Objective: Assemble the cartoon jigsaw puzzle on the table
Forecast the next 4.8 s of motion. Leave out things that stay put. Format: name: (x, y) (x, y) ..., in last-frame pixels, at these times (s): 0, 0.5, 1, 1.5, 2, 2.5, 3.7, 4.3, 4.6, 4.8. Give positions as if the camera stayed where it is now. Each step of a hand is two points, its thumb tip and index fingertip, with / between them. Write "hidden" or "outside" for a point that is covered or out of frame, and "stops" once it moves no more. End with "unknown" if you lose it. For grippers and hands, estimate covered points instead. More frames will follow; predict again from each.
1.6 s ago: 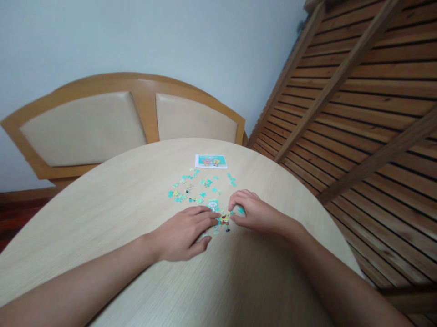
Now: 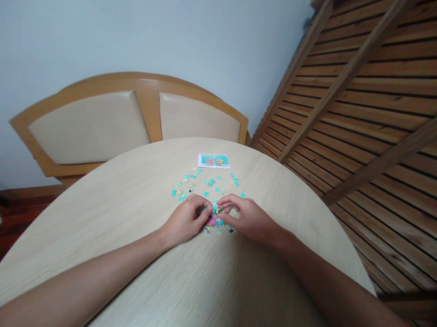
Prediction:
left hand: (211, 208)/(211, 215) (212, 211)/(215, 214) (211, 217)/(216, 213) (217, 229)/(228, 217) (217, 237)/(226, 220) (218, 236)/(228, 224) (180, 193)/(187, 191) (181, 193)/(187, 195) stops
right hand: (218, 216)/(216, 208) (223, 214)/(218, 209) (225, 216)/(220, 211) (236, 206)/(227, 208) (243, 199)/(233, 201) (232, 201)/(224, 193) (224, 228)/(216, 210) (223, 227)/(215, 210) stops

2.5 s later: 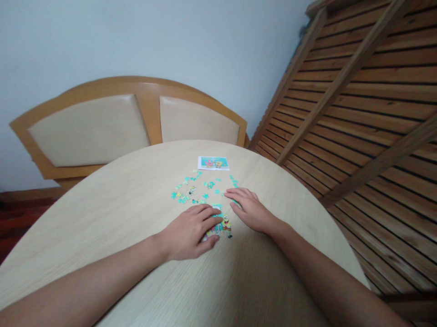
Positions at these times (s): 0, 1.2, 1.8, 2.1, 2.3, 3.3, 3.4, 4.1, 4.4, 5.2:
yellow puzzle piece: (180, 194) hidden hidden (183, 194) (185, 195) (229, 216) (230, 217) (227, 219) stops
left hand: (218, 238)/(227, 225) (180, 195)/(187, 194) (181, 196)/(187, 197) (181, 195)/(187, 194) (185, 195)/(188, 194) (211, 236)/(222, 225) (211, 240)/(224, 227) stops
right hand: (231, 203)/(224, 195) (224, 230)/(216, 212) (223, 229)/(215, 212) (221, 230)/(214, 213) (221, 230)/(213, 213) (230, 220)/(231, 214) (230, 222)/(232, 216) (226, 225)/(229, 219) (226, 225)/(229, 219) (226, 227)/(225, 222)

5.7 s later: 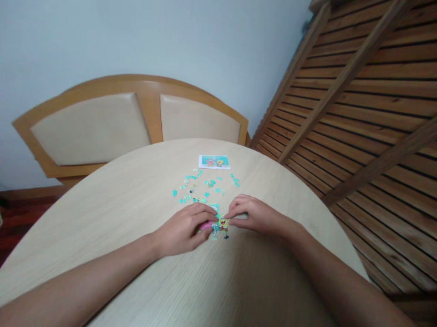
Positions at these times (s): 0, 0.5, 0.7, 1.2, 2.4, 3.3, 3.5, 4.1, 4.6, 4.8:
turquoise and yellow puzzle piece: hidden hidden (196, 199) (201, 201) (216, 215) (231, 219) stops
left hand: (210, 228)/(220, 222) (196, 201)/(199, 196) (195, 201)/(199, 196) (200, 203)/(205, 199) (209, 213)/(211, 208) (209, 232)/(217, 222) stops
right hand: (228, 224)/(224, 222) (226, 226)/(222, 218) (225, 237)/(219, 218) (223, 233)/(218, 217) (218, 221)/(217, 211) (232, 227)/(229, 218) (231, 229)/(227, 220) (230, 232)/(224, 223) (230, 229)/(227, 222) (229, 230)/(228, 225)

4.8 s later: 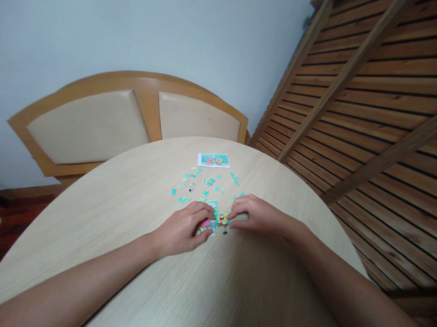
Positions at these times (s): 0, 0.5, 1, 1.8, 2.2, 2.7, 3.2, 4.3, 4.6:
puzzle piece with black spot: (190, 190) hidden hidden (192, 194) (200, 202) (211, 214) (219, 215) (218, 229) (217, 229)
left hand: (210, 231)/(216, 223) (194, 201)/(198, 194) (191, 198)/(192, 191) (191, 196)/(195, 192) (203, 204)/(202, 201) (216, 213)/(204, 212) (210, 214)/(209, 215) (207, 231)/(213, 222) (206, 231)/(213, 221)
right hand: (229, 229)/(227, 223) (230, 228)/(228, 225) (229, 227)/(227, 224) (225, 233)/(219, 217) (221, 229)/(216, 216) (209, 226)/(212, 214) (218, 221)/(221, 214) (220, 236)/(219, 224) (219, 235)/(219, 227)

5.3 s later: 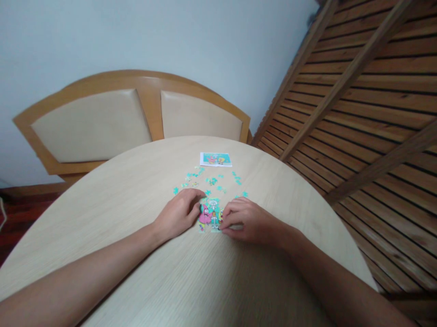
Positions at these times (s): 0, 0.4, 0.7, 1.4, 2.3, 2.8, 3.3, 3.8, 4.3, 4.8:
left hand: (197, 204)/(205, 196) (202, 204)/(208, 201) (205, 201)/(207, 198) (205, 200)/(206, 194) (206, 201)/(209, 194) (205, 201)/(209, 195) (205, 202)/(210, 198) (203, 202)/(207, 198) (195, 193)/(201, 189) (195, 197)/(197, 195)
right hand: (224, 230)/(223, 231) (224, 233)/(224, 234) (222, 233)/(217, 226) (223, 240)/(212, 223) (222, 240)/(211, 223) (222, 240)/(212, 224) (222, 240)/(211, 222) (221, 240)/(208, 218) (220, 240)/(207, 214) (221, 241)/(212, 206)

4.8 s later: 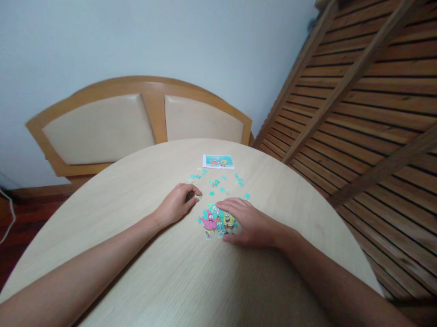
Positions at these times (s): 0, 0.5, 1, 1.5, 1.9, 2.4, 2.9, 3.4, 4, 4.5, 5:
pale multicolored puzzle piece: (198, 197) (208, 208) (216, 226) (215, 228) (213, 229) (213, 229) (213, 229) (213, 229) (213, 229) hidden hidden
turquoise puzzle piece: hidden hidden hidden hidden hidden hidden hidden hidden hidden (199, 195) (202, 203)
left hand: (198, 199)/(200, 196) (206, 208)/(208, 206) (217, 227)/(220, 226) (215, 228)/(219, 228) (211, 217)/(215, 215) (210, 222)/(216, 211) (208, 215)/(213, 208) (204, 206)/(210, 191) (209, 206)/(218, 191) (200, 199)/(202, 193) (202, 205)/(207, 198)
right hand: (224, 242)/(215, 208) (227, 237)/(218, 209) (227, 236)/(218, 211) (227, 235)/(218, 211) (226, 235)/(217, 220) (225, 240)/(219, 236) (225, 240)/(217, 236) (224, 239)/(217, 236) (224, 239)/(217, 235) (223, 219)/(218, 216) (226, 212)/(217, 209)

